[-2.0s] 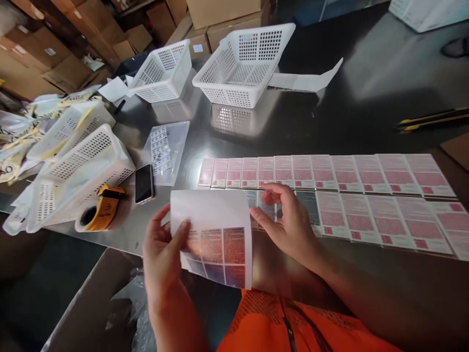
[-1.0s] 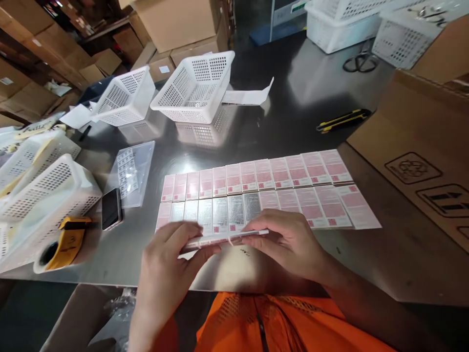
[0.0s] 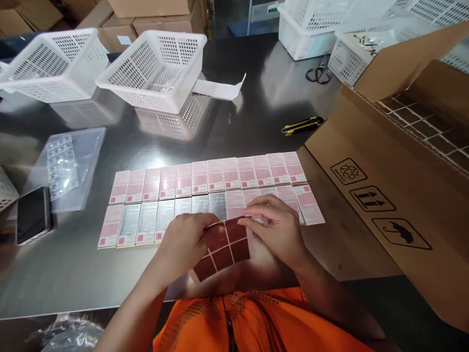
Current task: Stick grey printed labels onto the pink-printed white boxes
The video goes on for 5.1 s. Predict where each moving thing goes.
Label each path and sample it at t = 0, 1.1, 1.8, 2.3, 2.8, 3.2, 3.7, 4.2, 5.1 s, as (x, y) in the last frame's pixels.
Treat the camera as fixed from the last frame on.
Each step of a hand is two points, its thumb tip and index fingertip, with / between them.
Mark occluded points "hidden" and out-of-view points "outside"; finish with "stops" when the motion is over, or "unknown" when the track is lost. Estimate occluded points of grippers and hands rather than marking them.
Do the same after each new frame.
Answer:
white backing sheet of grey labels: (221, 248) (217, 255) (207, 261) (175, 291) (203, 288) (212, 284) (213, 282) stops
grey printed label: hidden hidden (263, 239) (243, 199) (236, 208) stops
left hand: (218, 225)/(217, 234) (221, 230)/(224, 224) (200, 208)/(205, 211) (223, 209)/(216, 225) (233, 217)/(226, 234) (229, 215)/(229, 231) stops
right hand: (241, 218)/(241, 214) (243, 224)/(234, 231) (276, 239)/(284, 238) (246, 200)/(254, 186) (236, 192)/(240, 192) (237, 190)/(240, 192) (237, 191)/(241, 193) (238, 191)/(241, 193) (237, 199)/(242, 181)

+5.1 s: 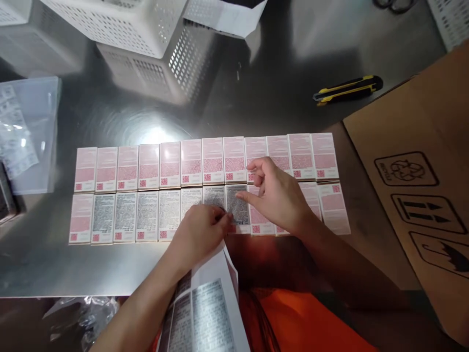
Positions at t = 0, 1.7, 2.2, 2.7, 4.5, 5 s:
white backing sheet of grey labels: (204, 303) hidden hidden (196, 295) (192, 268) (184, 304)
grey printed label: (237, 205) (232, 192) (220, 194) hidden (211, 200) (211, 200)
double row of pink-printed white boxes: (204, 187) (185, 181) (171, 185) (177, 188) stops
right hand: (239, 195)/(249, 172) (340, 145)/(332, 136) (308, 138)/(304, 127) unknown

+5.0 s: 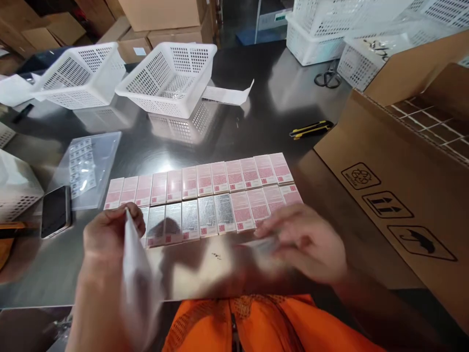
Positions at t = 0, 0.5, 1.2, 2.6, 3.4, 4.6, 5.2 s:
white backing sheet of grey labels: (211, 265) (205, 298) (225, 292) (224, 289) (219, 268) (218, 235) (224, 240)
grey printed label: (260, 243) (248, 204) (244, 212) (242, 212) (241, 207) (240, 204) (240, 204)
right hand: (270, 251)/(275, 248) (249, 203)/(254, 190) (240, 192)/(245, 196) (241, 192)/(245, 193) (241, 218)/(238, 196) (230, 216)/(219, 215) (228, 216)/(221, 217)

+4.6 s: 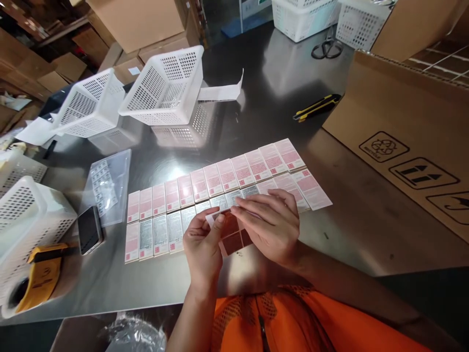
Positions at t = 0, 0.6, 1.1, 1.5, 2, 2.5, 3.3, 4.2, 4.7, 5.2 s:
white backing sheet of grey labels: (233, 233) (240, 236) (198, 280) (254, 280) (270, 276) (266, 276) (267, 272) (248, 277) (227, 283) (220, 291)
grey printed label: hidden hidden (300, 226) (283, 191) (274, 196) (272, 198) (272, 198) (271, 195) (270, 200) (266, 197)
left hand: (222, 214)/(217, 209) (217, 212)/(218, 204) (207, 200)/(207, 211) (281, 203)/(276, 213) (270, 205)/(270, 224) (268, 207)/(271, 223) (267, 208)/(271, 222) (252, 207)/(245, 229) (229, 213)/(225, 236) (206, 214)/(208, 233)
right hand: (243, 212)/(230, 213) (241, 212)/(234, 214) (311, 208)/(328, 193) (285, 190)/(292, 175) (271, 179)/(275, 182) (269, 181)/(273, 184) (269, 181)/(274, 184) (281, 214)/(264, 193) (261, 192)/(265, 198) (264, 193)/(263, 194)

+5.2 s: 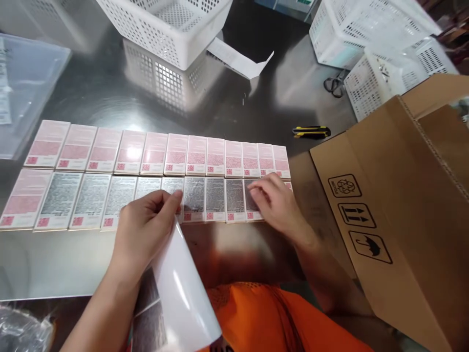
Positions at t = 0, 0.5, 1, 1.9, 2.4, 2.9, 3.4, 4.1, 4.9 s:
white backing sheet of grey labels: (174, 293) (180, 299) (229, 229) (255, 267) (255, 264) (244, 262) (246, 257) (251, 260) (257, 267)
left hand: (181, 193)/(173, 216) (183, 193)/(178, 212) (226, 197)/(208, 171) (233, 240)/(234, 220) (247, 220)/(231, 234) (247, 215)/(232, 223) (244, 214)/(231, 223) (250, 218)/(234, 224) (255, 221)/(236, 228)
right hand: (255, 190)/(252, 191) (248, 221)/(251, 220) (250, 214)/(254, 191) (262, 243)/(261, 220) (264, 218)/(262, 216) (266, 207)/(262, 206) (269, 208)/(264, 211) (276, 212)/(268, 213) (282, 216)/(272, 215)

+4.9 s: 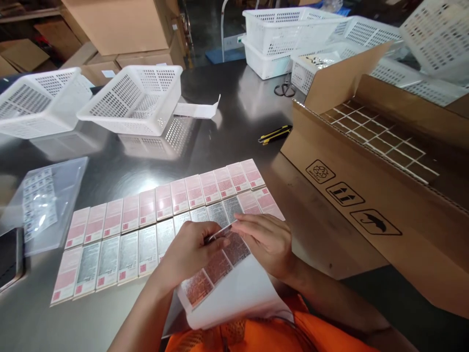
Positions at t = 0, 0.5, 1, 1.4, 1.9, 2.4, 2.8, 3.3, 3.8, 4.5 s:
white backing sheet of grey labels: (229, 279) (259, 267) (257, 277) (249, 281) (240, 281) (232, 280) (230, 281) (234, 289) (234, 293) (232, 289)
left hand: (225, 237)/(210, 249) (244, 238)/(225, 245) (253, 238)/(234, 249) (245, 243)/(233, 255) (240, 245)/(228, 257) (236, 243)/(219, 257) (236, 243)/(221, 258) (232, 250)/(226, 262) (231, 254)/(224, 270) (233, 258)/(230, 263)
right hand: (240, 225)/(229, 228) (262, 232)/(253, 229) (272, 227)/(259, 230) (264, 229)/(256, 234) (262, 231)/(249, 237) (255, 232)/(239, 230) (252, 230)/(241, 232) (250, 234)/(240, 240) (253, 243)/(240, 244) (248, 236)/(246, 234)

